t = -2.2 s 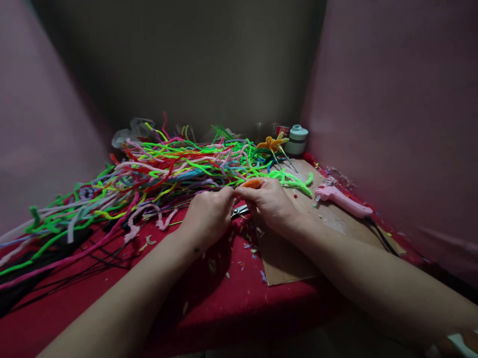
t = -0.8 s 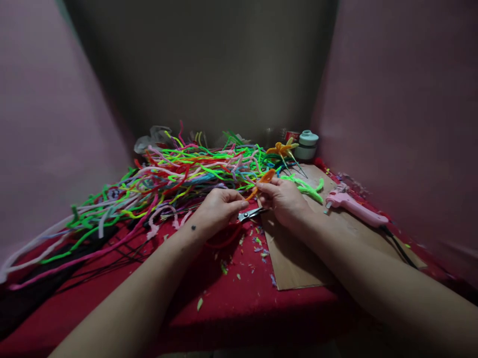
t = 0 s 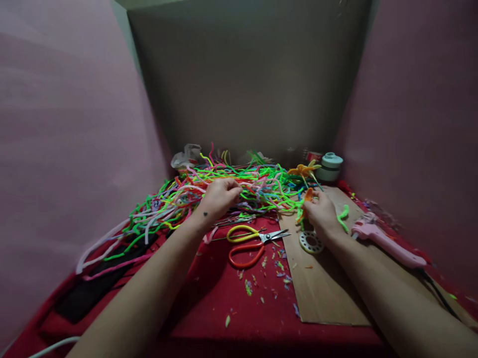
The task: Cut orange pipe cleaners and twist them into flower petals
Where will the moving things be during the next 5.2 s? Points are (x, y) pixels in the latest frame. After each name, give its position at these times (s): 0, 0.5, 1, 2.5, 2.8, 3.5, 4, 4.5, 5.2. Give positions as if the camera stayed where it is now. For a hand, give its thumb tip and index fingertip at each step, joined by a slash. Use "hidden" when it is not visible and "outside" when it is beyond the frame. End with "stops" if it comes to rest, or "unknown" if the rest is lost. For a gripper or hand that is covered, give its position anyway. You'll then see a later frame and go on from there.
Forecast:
small orange pipe cleaner petal: (308, 197) (294, 208) (300, 199) stops
long orange pipe cleaner: hidden hidden hidden (224, 194) (222, 191) (215, 138) (276, 136) (279, 185) (268, 199)
left hand: (242, 190)/(243, 196) (224, 197)/(225, 192) (221, 206)/(224, 202) (223, 206)/(225, 203) (224, 207)/(225, 206) (225, 210)/(228, 203) (225, 197)/(229, 191) (248, 207)/(258, 205) (238, 189)/(244, 191)
right hand: (304, 203)/(305, 194) (298, 198)/(301, 188) (230, 182)/(221, 182) (234, 195)/(231, 201) (234, 185)/(232, 188) (239, 149)/(237, 153) (254, 160)/(255, 158) (259, 196)/(262, 193) (290, 178)/(295, 175)

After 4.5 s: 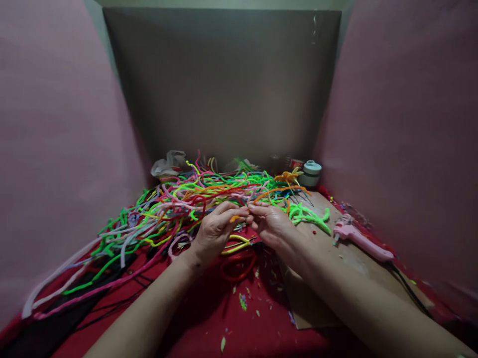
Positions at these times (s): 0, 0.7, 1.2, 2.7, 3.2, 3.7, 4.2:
long orange pipe cleaner: (269, 194) (259, 208) (261, 206) (305, 278) (307, 279) (308, 275) (311, 272)
scissors with red and yellow handles: (251, 244) (251, 244) (251, 244) (237, 208) (242, 210) (233, 210) (245, 228)
left hand: (240, 218)/(249, 215) (230, 201)/(236, 202) (219, 199)/(223, 199) (251, 232)/(234, 234) (254, 239)/(243, 233) (239, 229)/(228, 224) (232, 242)/(232, 239)
right hand: (249, 205)/(252, 202) (278, 186)/(283, 183) (289, 178)/(290, 174) (260, 236)/(260, 240) (262, 237)/(263, 239) (265, 223)/(267, 231) (268, 218)/(271, 226)

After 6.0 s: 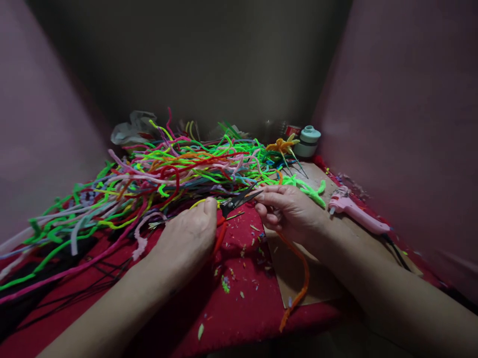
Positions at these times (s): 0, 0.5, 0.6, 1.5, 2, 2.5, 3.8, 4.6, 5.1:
long orange pipe cleaner: (302, 258) (300, 259) (300, 261) (295, 264) (293, 268) (291, 264) (283, 247) (284, 243) (285, 243)
scissors with red and yellow handles: (226, 206) (208, 184) (204, 180) (220, 188) (224, 190) (224, 190) hidden (233, 216) (233, 217)
left hand: (206, 219)/(211, 221) (218, 210)/(208, 206) (227, 210)/(214, 206) (237, 219)/(220, 217) (240, 227)/(219, 222) (240, 230)/(218, 223) unknown
right hand: (256, 199)/(257, 201) (251, 203)/(250, 207) (248, 209)/(245, 213) (245, 218)/(251, 222) (244, 220)/(249, 224) (243, 226)/(249, 228) (249, 208)/(252, 211) (260, 207)/(262, 204) (259, 205)/(263, 204)

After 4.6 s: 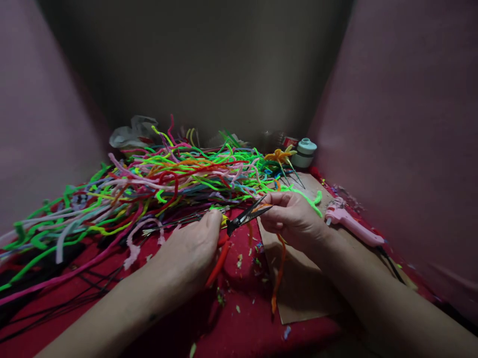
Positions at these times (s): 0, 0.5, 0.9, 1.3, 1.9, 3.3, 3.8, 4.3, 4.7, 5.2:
long orange pipe cleaner: (284, 254) (284, 254) (284, 253) (286, 254) (276, 276) (288, 312) (288, 316) (314, 310) (317, 279) (324, 278)
scissors with red and yellow handles: (232, 225) (232, 226) (232, 228) (224, 218) (227, 235) (227, 235) (227, 235) (227, 235) (229, 230) (216, 204)
left hand: (213, 244)/(218, 237) (214, 244)/(221, 237) (215, 248)/(221, 241) (211, 234)/(212, 231) (231, 225)/(241, 204) (232, 211)/(230, 222) (232, 212)/(222, 227) (229, 217)/(220, 225) (213, 236)/(215, 240) (204, 215)/(211, 199)
right hand: (260, 216)/(262, 213) (259, 214)/(263, 213) (260, 212)/(265, 211) (260, 208)/(265, 208) (249, 217)/(253, 221) (230, 231)/(232, 235) (234, 231)/(236, 235) (242, 226)/(241, 230) (253, 208)/(247, 210) (256, 209)/(246, 208)

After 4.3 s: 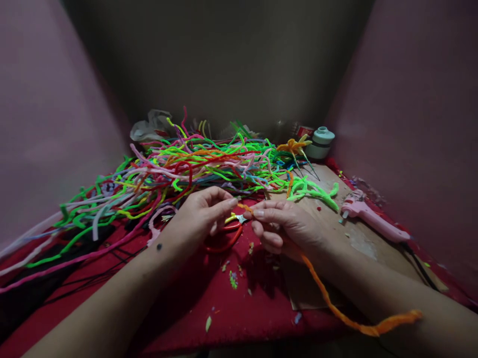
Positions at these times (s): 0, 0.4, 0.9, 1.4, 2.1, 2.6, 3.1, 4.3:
long orange pipe cleaner: (327, 296) (331, 268) (339, 267) (339, 261) (344, 228) (346, 221) (348, 218) (352, 214)
scissors with red and yellow handles: (240, 219) (241, 218) (228, 192) (233, 202) (236, 210) (237, 213) (240, 210) (238, 207)
left hand: (241, 204)/(233, 213) (225, 223)/(227, 228) (217, 203)/(223, 188) (213, 213)/(230, 198) (213, 216)/(237, 205) (215, 218)/(234, 211) (220, 216)/(239, 208) (216, 213)/(236, 207)
right hand: (254, 213)/(253, 217) (264, 196)/(259, 199) (268, 197)/(258, 196) (270, 201)/(268, 196) (277, 206)/(268, 204) (280, 205)/(258, 203) (279, 205)/(259, 203) (281, 197)/(266, 195)

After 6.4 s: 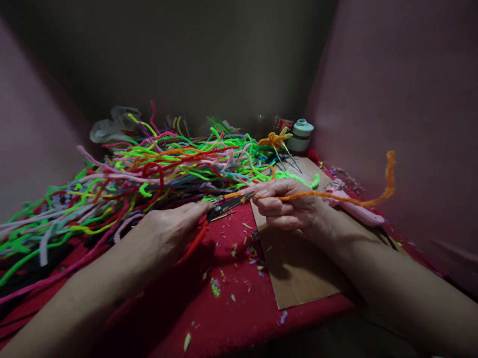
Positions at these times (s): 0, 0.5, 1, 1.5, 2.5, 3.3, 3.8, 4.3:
long orange pipe cleaner: (332, 197) (332, 197) (349, 234) (329, 222) (315, 289) (287, 273) (296, 267) (299, 266)
scissors with red and yellow handles: (215, 210) (212, 207) (217, 224) (212, 207) (205, 188) (194, 187) (215, 205) (212, 205)
left hand: (194, 222)/(218, 212) (200, 220)/(213, 216) (206, 233)/(211, 233) (206, 224)/(209, 217) (227, 211)/(219, 198) (214, 208)/(203, 194) (199, 219)/(212, 203) (191, 218)/(208, 200)
right hand: (261, 199)/(248, 195) (259, 195)/(250, 193) (258, 185)/(252, 182) (251, 195)/(247, 196) (225, 222)/(229, 229) (232, 214)/(239, 219) (247, 202)/(250, 207) (250, 205)/(252, 208)

